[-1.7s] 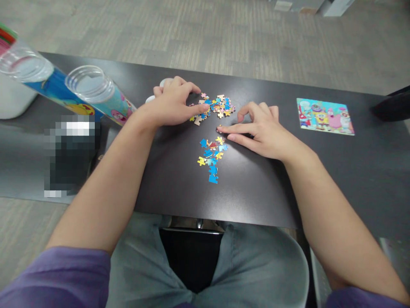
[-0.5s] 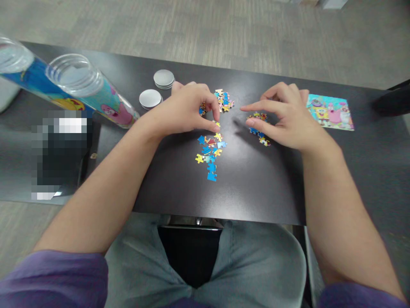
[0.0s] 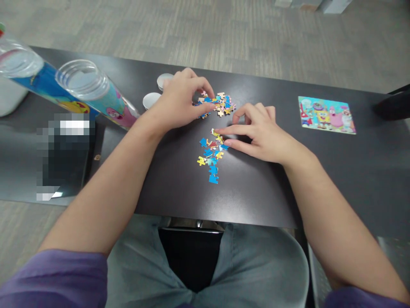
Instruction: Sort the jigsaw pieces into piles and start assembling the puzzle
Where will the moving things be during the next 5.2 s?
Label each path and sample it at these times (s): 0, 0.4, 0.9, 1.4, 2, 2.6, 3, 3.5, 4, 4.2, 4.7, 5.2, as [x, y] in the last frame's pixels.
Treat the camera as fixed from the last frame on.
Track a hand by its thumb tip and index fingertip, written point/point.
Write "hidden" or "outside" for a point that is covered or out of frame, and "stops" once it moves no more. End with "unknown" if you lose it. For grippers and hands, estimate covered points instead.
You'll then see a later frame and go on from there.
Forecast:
yellow patterned jigsaw piece: [215, 133] [215, 141] [215, 141] [215, 141] hidden hidden hidden hidden hidden hidden hidden hidden
blue and yellow jigsaw piece: hidden hidden hidden [214, 111] [214, 121] [221, 139] [221, 139] [221, 139] [221, 139] [221, 139] [221, 139] hidden
yellow and purple jigsaw piece: hidden hidden hidden hidden hidden hidden [221, 113] [222, 123] [244, 125] [244, 125] [244, 125] hidden
left hand: [215, 109]/[211, 102] [223, 117]/[222, 110] [219, 117]/[215, 110] [213, 114]/[210, 111] [220, 109]/[221, 106] [218, 118]/[220, 115] [219, 117]/[219, 110] [217, 103]/[216, 99] [223, 116]/[229, 110] [223, 119]/[228, 117] [221, 121]/[220, 117] [220, 121]/[213, 119]
right hand: [224, 141]/[214, 134] [222, 143]/[212, 131] [224, 139]/[216, 127] [225, 139]/[217, 126] [222, 138]/[214, 122] [226, 134]/[220, 123] [230, 128]/[225, 115] [228, 133]/[220, 127] [244, 118]/[241, 110] [244, 117]/[240, 110] [242, 121]/[238, 111] [235, 124]/[229, 118]

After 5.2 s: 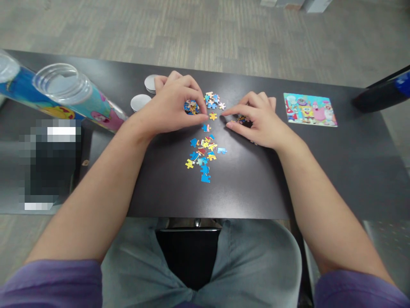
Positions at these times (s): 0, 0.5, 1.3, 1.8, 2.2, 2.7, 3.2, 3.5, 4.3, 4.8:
yellow jigsaw piece: [213, 116] [213, 116] [214, 119] [227, 122] [227, 122] [237, 122] hidden hidden hidden hidden
pale pink jigsaw piece: [222, 106] [222, 106] [222, 106] [222, 106] [222, 106] [222, 106] [222, 116] [232, 114] [237, 114] [237, 114]
blue and pink jigsaw piece: [206, 127] [206, 133] [203, 138] [203, 138] [203, 138] [203, 138] hidden hidden hidden hidden
left hand: [210, 120]/[203, 118] [209, 128]/[205, 117] [203, 97]/[202, 97] [202, 91]/[194, 96] [197, 95]/[193, 96] [198, 98]/[195, 98] [199, 98]/[197, 97] [199, 100]/[197, 98] [212, 121]/[218, 117] [214, 122]/[216, 121]
right hand: [225, 122]/[219, 116] [221, 125]/[215, 117] [220, 125]/[214, 120] [233, 115]/[226, 110] [236, 118]/[226, 111] [237, 119]/[233, 118] [226, 129]/[222, 119] [232, 128]/[231, 118] [249, 101]/[238, 102] [238, 108]/[232, 107]

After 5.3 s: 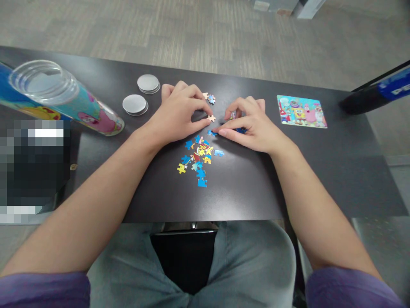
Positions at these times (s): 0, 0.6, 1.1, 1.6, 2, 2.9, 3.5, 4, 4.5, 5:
blue jigsaw piece: [211, 133] [211, 142] [211, 142] hidden hidden hidden hidden hidden hidden hidden
blue and orange jigsaw piece: [212, 118] [214, 126] [225, 125] [232, 122] [232, 122] [232, 122] hidden hidden hidden hidden
pink and yellow jigsaw piece: hidden hidden hidden [190, 105] [200, 99] [213, 121] [219, 131] [232, 129] stops
blue patterned jigsaw piece: hidden hidden hidden hidden hidden hidden hidden hidden [206, 104] [206, 113]
left hand: [209, 121]/[211, 120] [212, 128]/[211, 125] [193, 105]/[185, 99] [192, 113]/[187, 108] [204, 108]/[196, 101] [218, 119]/[211, 121] [193, 99]/[178, 97] [193, 113]/[184, 107] [206, 106]/[203, 105] [193, 98]/[186, 96]
right hand: [214, 131]/[215, 136] [222, 117]/[217, 116] [226, 123]/[227, 129] [233, 115]/[227, 109] [232, 115]/[230, 107] [233, 113]/[228, 107] [220, 130]/[215, 132] [231, 118]/[228, 119] [226, 118]/[222, 117] [222, 124]/[214, 119]

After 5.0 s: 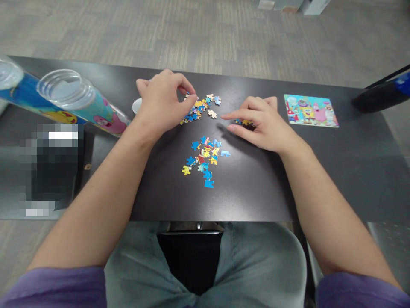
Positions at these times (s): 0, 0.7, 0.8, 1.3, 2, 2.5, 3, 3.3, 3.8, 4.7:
blue patterned jigsaw piece: [212, 114] [216, 121] [218, 122] [215, 129] [210, 139] [210, 139] hidden hidden hidden hidden
blue jigsaw piece: hidden hidden hidden hidden hidden [205, 115] [218, 124] [223, 126] [217, 135] [212, 153]
left hand: [199, 99]/[193, 97] [214, 122]/[212, 120] [214, 123]/[211, 121] [196, 112]/[192, 106] [193, 116]/[189, 109] [215, 112]/[204, 104] [222, 122]/[216, 113] [218, 117]/[215, 113] [201, 94]/[192, 91] [197, 121]/[187, 115]
right hand: [228, 124]/[220, 120] [225, 127]/[218, 117] [225, 127]/[219, 117] [221, 132]/[214, 131] [221, 135]/[210, 125] [225, 148]/[219, 120] [220, 130]/[221, 126] [218, 123]/[223, 129] [218, 132]/[218, 128] [213, 136]/[207, 134]

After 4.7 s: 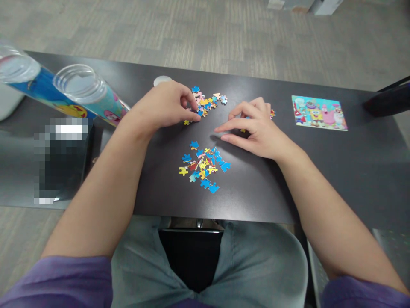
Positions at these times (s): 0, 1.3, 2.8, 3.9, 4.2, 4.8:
red and white jigsaw piece: hidden hidden hidden hidden [199, 118] [215, 121]
left hand: [203, 120]/[193, 114] [201, 124]/[192, 105] [201, 126]/[190, 119] [204, 127]/[194, 119] [205, 128]/[197, 119] [216, 122]/[214, 116]
right hand: [219, 135]/[212, 133] [237, 119]/[233, 117] [232, 124]/[226, 116] stops

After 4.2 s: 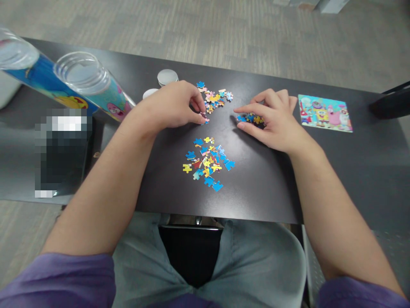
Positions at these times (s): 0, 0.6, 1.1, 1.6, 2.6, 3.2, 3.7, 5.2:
blue and lilac jigsaw piece: [206, 121] [206, 121] [206, 121] [217, 123] [237, 118] hidden hidden hidden
red and white jigsaw piece: [204, 115] [220, 118] [220, 125] [238, 126] hidden hidden hidden hidden
yellow multicolored jigsaw piece: hidden hidden [210, 110] [210, 110] [212, 113] [225, 116] [231, 126] [240, 124]
left hand: [209, 125]/[201, 115] [221, 119]/[219, 113] [208, 114]/[198, 108] [224, 105]/[200, 104] [214, 121]/[209, 112] [225, 124]/[223, 117] [224, 120]/[224, 118] [204, 100]/[194, 97]
right hand: [237, 123]/[230, 114] [236, 123]/[230, 113] [226, 131]/[217, 127] [227, 131]/[220, 121] [237, 124]/[232, 116] [232, 127]/[228, 119] [231, 122]/[232, 126] [243, 118]/[239, 120]

